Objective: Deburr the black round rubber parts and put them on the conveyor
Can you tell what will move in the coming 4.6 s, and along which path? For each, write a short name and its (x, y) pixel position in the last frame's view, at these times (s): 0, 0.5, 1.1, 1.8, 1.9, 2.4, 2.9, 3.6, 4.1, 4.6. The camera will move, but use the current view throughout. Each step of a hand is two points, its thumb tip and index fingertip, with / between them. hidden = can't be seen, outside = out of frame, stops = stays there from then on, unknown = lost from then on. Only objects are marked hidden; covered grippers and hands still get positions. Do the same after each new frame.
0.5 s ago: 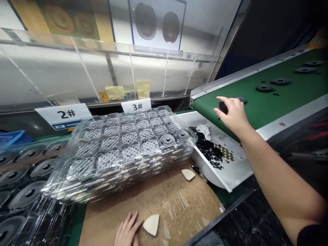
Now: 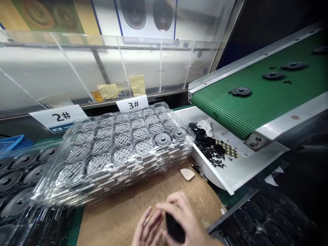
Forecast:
black round rubber part: (175, 228) outside outside outside outside outside outside outside outside outside
white wedge-shaped sponge: hidden hidden outside outside outside outside outside (136, 236) outside outside
right hand: (169, 225)/(160, 203) outside/(136, 222) outside outside outside outside outside (151, 233)/(138, 233) outside outside

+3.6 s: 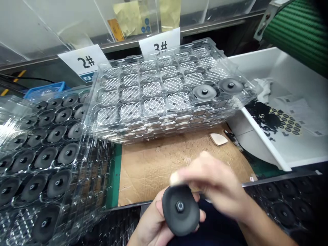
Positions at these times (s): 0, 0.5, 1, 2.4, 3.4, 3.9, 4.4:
black round rubber part: (180, 209) (177, 210) (174, 211) hidden (163, 189) (159, 186) (167, 205)
white wedge-shaped sponge: (177, 179) (189, 200) (173, 217) (147, 212) (197, 173) hidden hidden
right hand: (190, 180)/(176, 176) (191, 223)/(179, 234) (194, 231)/outside (165, 216)/(148, 209) (197, 175)/(189, 166) (160, 206)/(145, 197) (173, 190)/(158, 192)

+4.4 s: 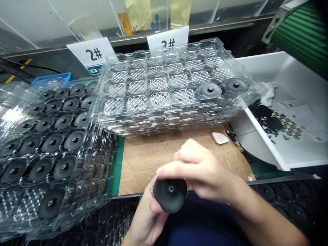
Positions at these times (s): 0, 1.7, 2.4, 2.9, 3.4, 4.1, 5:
black round rubber part: (170, 191) (169, 180) (164, 182) (167, 187) (170, 191) (167, 182) (163, 179)
white wedge-shaped sponge: hidden (176, 175) (169, 194) (171, 173) (167, 165) (173, 169) (160, 195)
left hand: (161, 198)/(170, 174) (162, 190)/(166, 165) (165, 185)/(166, 163) unknown
right hand: (178, 176)/(163, 178) (188, 185)/(173, 178) (166, 191)/(154, 192) (184, 185)/(173, 182) (180, 168)/(165, 164) (182, 170)/(172, 158) (167, 197)/(153, 192)

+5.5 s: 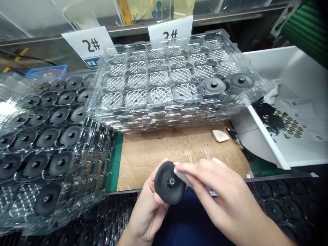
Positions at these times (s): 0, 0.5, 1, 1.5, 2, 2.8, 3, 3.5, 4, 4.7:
black round rubber part: (170, 182) (168, 212) (157, 183) (167, 174) (179, 171) (185, 85) (186, 89) stops
white wedge-shaped sponge: (182, 176) (172, 162) (166, 155) (162, 157) stops
left hand: (165, 192)/(166, 162) (161, 186)/(171, 171) (132, 178)/(156, 165) (169, 184)/(130, 155) (168, 170)/(170, 171) (185, 71)/(184, 76) (182, 73)/(183, 65) (151, 153)/(155, 147) (153, 152)/(159, 149) (155, 153)/(159, 153)
right hand: (191, 179)/(176, 172) (158, 196)/(143, 195) (171, 160)/(166, 151) (183, 174)/(176, 159) (190, 171)/(192, 183) (205, 153)/(196, 152) (205, 154)/(197, 152) (203, 153)/(196, 151) (266, 110)/(259, 97) outside

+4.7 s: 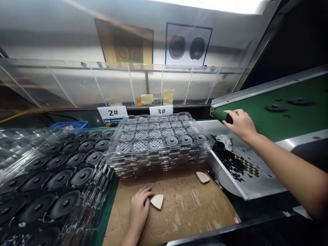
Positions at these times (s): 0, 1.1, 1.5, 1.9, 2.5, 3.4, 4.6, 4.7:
black round rubber part: (230, 119) outside outside (164, 217) (149, 198) (142, 206) (126, 218) (127, 216)
left hand: (150, 196)/(154, 195) outside outside/(191, 232) (159, 197)/(166, 186) (145, 184)/(150, 176) (135, 191)/(141, 183) (119, 224)/(122, 206) (119, 221)/(122, 204)
right hand: (224, 117)/(224, 113) outside outside (164, 233)/(171, 196) (166, 197)/(166, 185) (140, 218)/(149, 185) (154, 204)/(150, 198) (154, 200)/(151, 198)

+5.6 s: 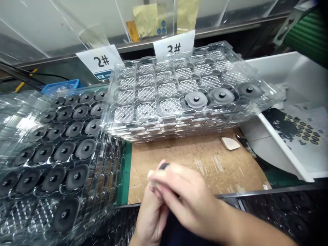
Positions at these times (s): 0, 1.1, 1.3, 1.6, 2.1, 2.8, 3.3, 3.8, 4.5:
black round rubber part: (162, 175) (171, 186) (172, 187) (176, 188) (162, 173) (159, 184) (163, 182) (167, 180) (163, 175)
white wedge-shaped sponge: hidden hidden (165, 192) (185, 170) (185, 158) (156, 171) (167, 201) (190, 169) (195, 157)
right hand: (167, 186)/(154, 178) (183, 182)/(169, 192) (178, 196)/(167, 197) (185, 166)/(179, 166) (186, 164)/(180, 156) (164, 190)/(152, 183) (178, 200)/(163, 191) (192, 191)/(179, 182) (190, 159)/(182, 151)

